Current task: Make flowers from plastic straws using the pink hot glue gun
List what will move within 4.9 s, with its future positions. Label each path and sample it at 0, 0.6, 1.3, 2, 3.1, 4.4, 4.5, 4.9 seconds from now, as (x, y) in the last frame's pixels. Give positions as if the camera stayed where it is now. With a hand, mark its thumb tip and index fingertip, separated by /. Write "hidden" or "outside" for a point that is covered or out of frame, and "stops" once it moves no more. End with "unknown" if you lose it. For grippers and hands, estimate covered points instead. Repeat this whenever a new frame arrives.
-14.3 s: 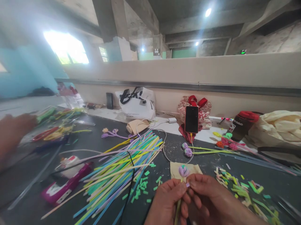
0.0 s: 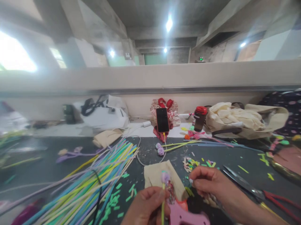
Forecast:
purple straw flower with green stem: hidden (163, 183) (161, 181) (164, 183) (165, 185) (172, 196) stops
small purple straw piece: (191, 181) (180, 187) (167, 194) (169, 198) (169, 200) hidden hidden hidden
right hand: (192, 185)/(191, 184) (173, 201)/(165, 205) (170, 193)/(169, 199) (170, 200)/(171, 203) (174, 196)/(173, 204) (177, 189)/(178, 200) stops

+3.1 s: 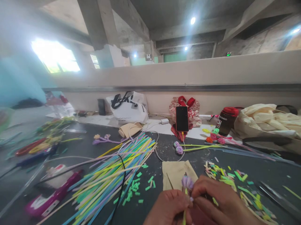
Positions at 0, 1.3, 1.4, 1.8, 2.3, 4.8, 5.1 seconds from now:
purple straw flower with green stem: (187, 184) (195, 196) (195, 195) (195, 196) (195, 195) (192, 189) (188, 186)
left hand: (190, 197)/(190, 209) (199, 210)/outside (200, 210)/outside (201, 211)/outside (200, 211)/outside unknown
right hand: (197, 197)/(196, 205) (202, 191)/(202, 203) (202, 190)/(203, 201) (202, 192)/(204, 203) (204, 189)/(203, 201) (208, 193)/(201, 191) (204, 199)/(201, 194)

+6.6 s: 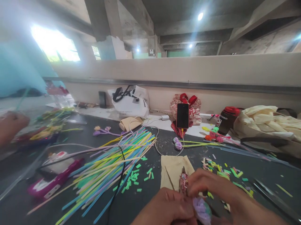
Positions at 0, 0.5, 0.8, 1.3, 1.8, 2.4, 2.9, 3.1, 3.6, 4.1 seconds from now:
purple straw flower with green stem: (201, 210) (203, 216) (200, 215) (195, 207) (194, 198) (190, 202) (192, 194) (192, 193) (191, 191) (193, 193)
left hand: (192, 213)/outside (195, 214)/outside (193, 214)/outside (195, 204)/outside (190, 192)/outside (190, 191)/outside (189, 193)/(189, 218) (188, 195)/(190, 218) (187, 191)/(187, 212) (188, 184)/(196, 222)
right hand: (206, 223)/(191, 206) (206, 205)/(203, 213) (203, 208)/(202, 215) (203, 205)/(202, 212) (201, 200)/(199, 208) (199, 204)/(198, 211) (200, 196)/(199, 203) (201, 194)/(198, 199) (193, 207)/(182, 190) (193, 198)/(185, 193)

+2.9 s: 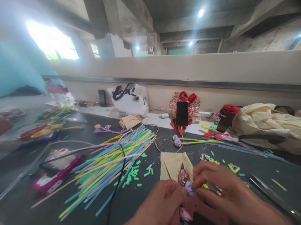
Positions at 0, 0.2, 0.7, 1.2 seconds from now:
left hand: (186, 187)/(187, 210) (186, 189)/(188, 210) (185, 185)/(185, 204) (185, 178)/(192, 213)
right hand: (197, 189)/(196, 196) (198, 188)/(195, 192) (190, 200)/(180, 184) (190, 192)/(183, 187)

